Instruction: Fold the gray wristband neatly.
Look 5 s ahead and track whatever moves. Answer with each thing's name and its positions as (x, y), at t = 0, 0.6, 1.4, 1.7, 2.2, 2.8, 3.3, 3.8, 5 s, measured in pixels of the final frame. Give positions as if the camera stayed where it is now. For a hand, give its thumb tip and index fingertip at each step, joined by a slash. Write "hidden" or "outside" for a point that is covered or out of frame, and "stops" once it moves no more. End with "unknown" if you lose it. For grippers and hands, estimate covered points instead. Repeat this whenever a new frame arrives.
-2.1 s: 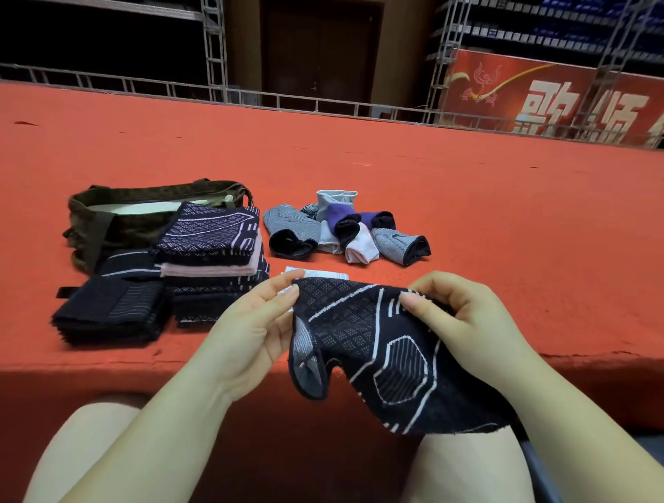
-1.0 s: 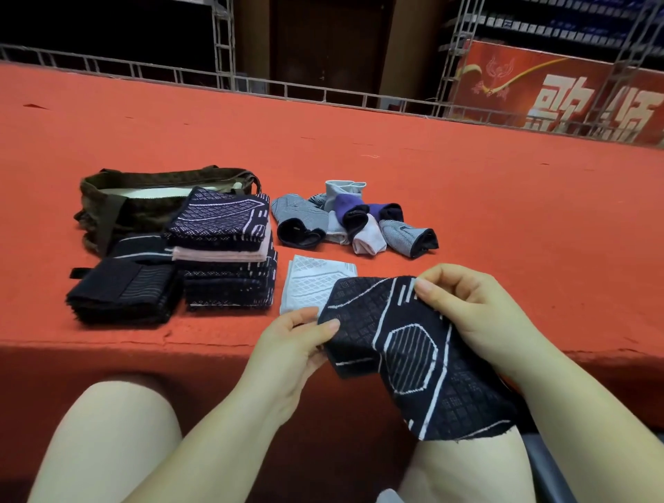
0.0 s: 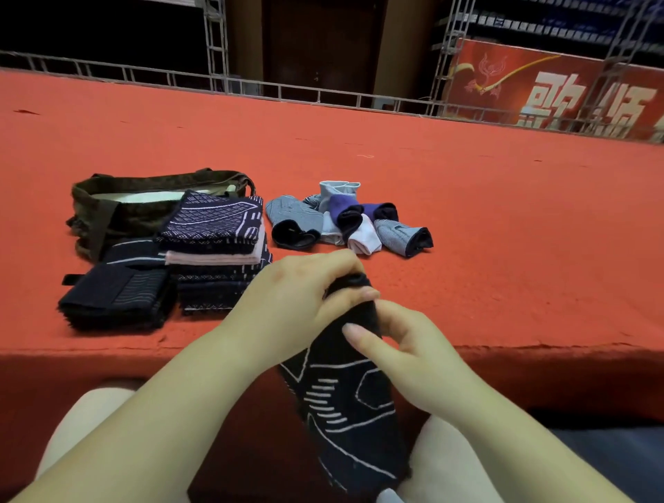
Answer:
black sleeve with white pattern: (348, 389) (374, 324) (441, 324) (444, 322) (455, 325) (470, 335) (472, 348) (398, 338) (316, 283)
left hand: (376, 291)/(360, 287) (317, 241)/(308, 273) (428, 359)/(427, 305) (404, 342)/(422, 322) (409, 319)/(402, 310) (452, 316)/(434, 299) (459, 341)/(457, 324) (409, 293)/(404, 304) (288, 289)/(290, 262)
right hand: (341, 329)/(332, 325) (445, 312)/(430, 317) (472, 335)/(462, 303) (449, 351)/(441, 315) (441, 337)/(445, 362) (494, 328)/(503, 336) (480, 336)/(498, 310) (402, 326)/(417, 321) (329, 266)/(345, 244)

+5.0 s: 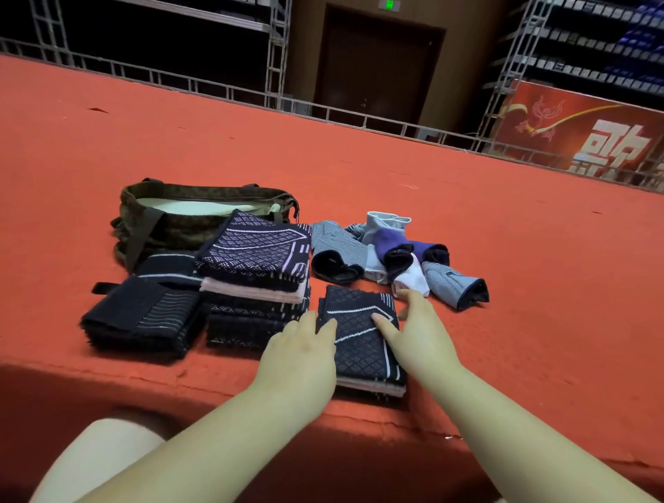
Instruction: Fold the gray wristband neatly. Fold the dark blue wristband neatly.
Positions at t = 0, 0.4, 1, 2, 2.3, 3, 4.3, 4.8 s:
black patterned sleeve with gray lining: (337, 252) (337, 252) (337, 252) (341, 250) (342, 251) (371, 215) (351, 486) (339, 426)
left hand: (328, 338)/(333, 304) (359, 331)/(350, 300) (361, 341)/(355, 311) (340, 244)/(317, 253) (339, 250)/(321, 257) (393, 193)/(399, 152) (357, 374)/(353, 398) (263, 351)/(272, 388)
right hand: (375, 314)/(395, 290) (371, 339)/(373, 303) (371, 345)/(373, 312) (355, 259)/(359, 265) (359, 261)/(357, 260) (402, 179)/(399, 181) (341, 404)/(342, 410) (453, 381)/(437, 385)

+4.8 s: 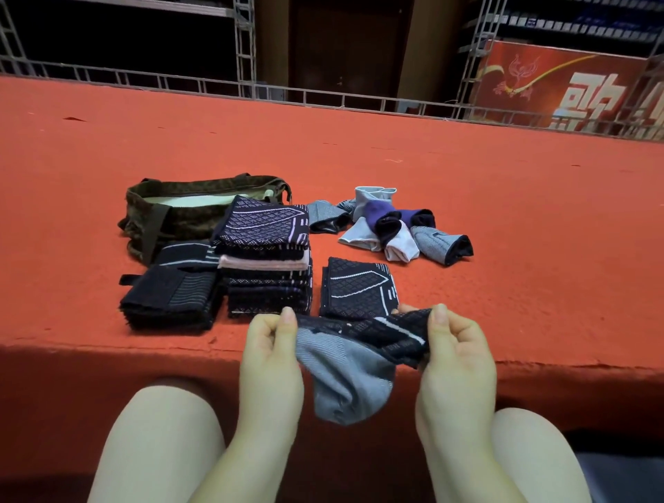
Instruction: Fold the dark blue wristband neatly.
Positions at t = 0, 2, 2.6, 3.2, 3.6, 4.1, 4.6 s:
black patterned sleeve with gray lining: (353, 358) hidden (400, 379) (383, 426) (415, 395) (361, 408) (380, 439)

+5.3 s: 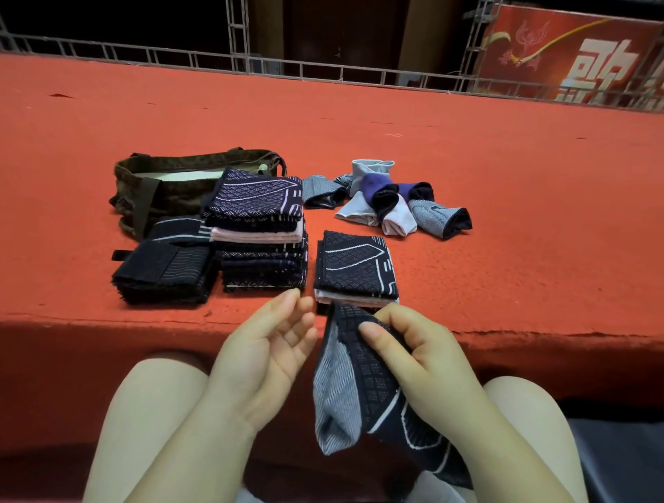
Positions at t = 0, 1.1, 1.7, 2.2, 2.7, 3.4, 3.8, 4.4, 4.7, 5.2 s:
black patterned sleeve with gray lining: (379, 399) (334, 350) (387, 396) (396, 380) (400, 375) (406, 387) (362, 344) (445, 301) (488, 279) (477, 306)
left hand: (295, 294)/(310, 296) (318, 304)/(327, 319) (363, 357)/(356, 299) (319, 315)/(308, 315) (282, 321)/(277, 320) (374, 341)/(361, 326) (300, 322)/(303, 320) (370, 239)/(366, 259) (430, 234)/(417, 220) (479, 331)/(466, 288)
right hand: (360, 329)/(363, 341) (348, 348)/(345, 324) (367, 326)/(362, 339) (407, 299)/(402, 316) (417, 293)/(410, 312) (382, 321)/(388, 324) (430, 332)/(438, 340) (519, 283)/(514, 307) (553, 261)/(552, 267) (486, 330)/(480, 302)

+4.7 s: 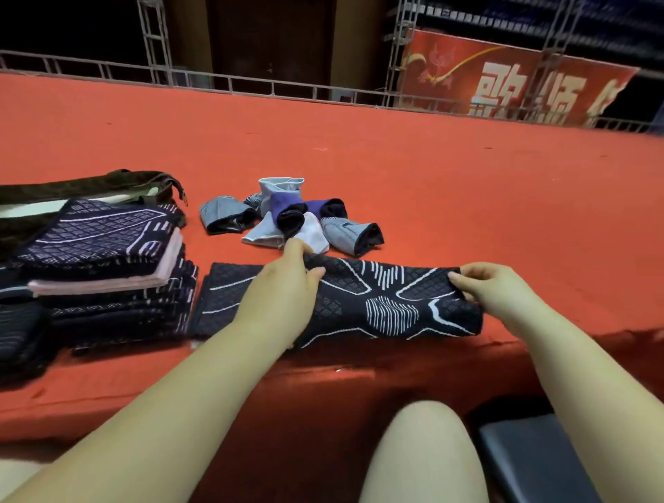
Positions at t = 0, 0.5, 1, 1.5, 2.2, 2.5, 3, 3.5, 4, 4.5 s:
black patterned sleeve with gray lining: (386, 303) (378, 333) (381, 332) (413, 322) (383, 333) (382, 335) (397, 330) (396, 343) (420, 329) (423, 341)
left hand: (317, 263)/(305, 247) (380, 362)/(369, 313) (350, 351)/(344, 335) (330, 276)/(338, 265) (388, 342)/(369, 303) (371, 387)/(369, 321) (357, 336)/(363, 320) (369, 323)/(359, 317) (392, 301)/(379, 290) (393, 327)/(382, 314)
right hand: (448, 276)/(448, 282) (385, 361)/(384, 326) (435, 365)/(431, 353) (445, 270)/(448, 259) (396, 326)/(406, 293) (401, 331)/(411, 299) (345, 371)/(341, 348) (391, 340)/(388, 329) (445, 306)/(445, 298) (429, 313)/(442, 311)

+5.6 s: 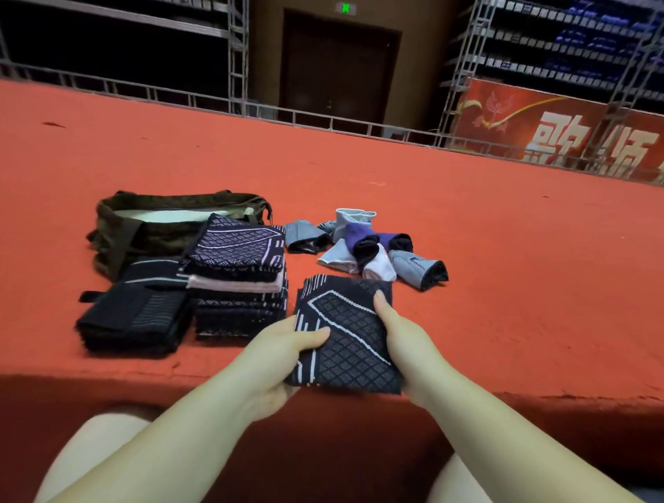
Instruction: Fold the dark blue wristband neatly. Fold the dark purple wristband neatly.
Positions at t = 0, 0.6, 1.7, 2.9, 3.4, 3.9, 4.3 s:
black patterned sleeve with gray lining: (348, 337) (363, 313) (372, 298) (334, 320) (329, 336) stops
left hand: (328, 336)/(341, 323) (329, 297)/(340, 261) (363, 237)/(382, 250) (333, 323)/(318, 291) (338, 315)/(327, 308) (357, 226)/(362, 228) (363, 229)/(364, 225)
right hand: (365, 290)/(347, 319) (376, 286)/(381, 273) (357, 266)/(359, 247) (334, 317)/(343, 289) (350, 303)/(348, 283) (357, 244)/(378, 240) (365, 242)/(371, 229)

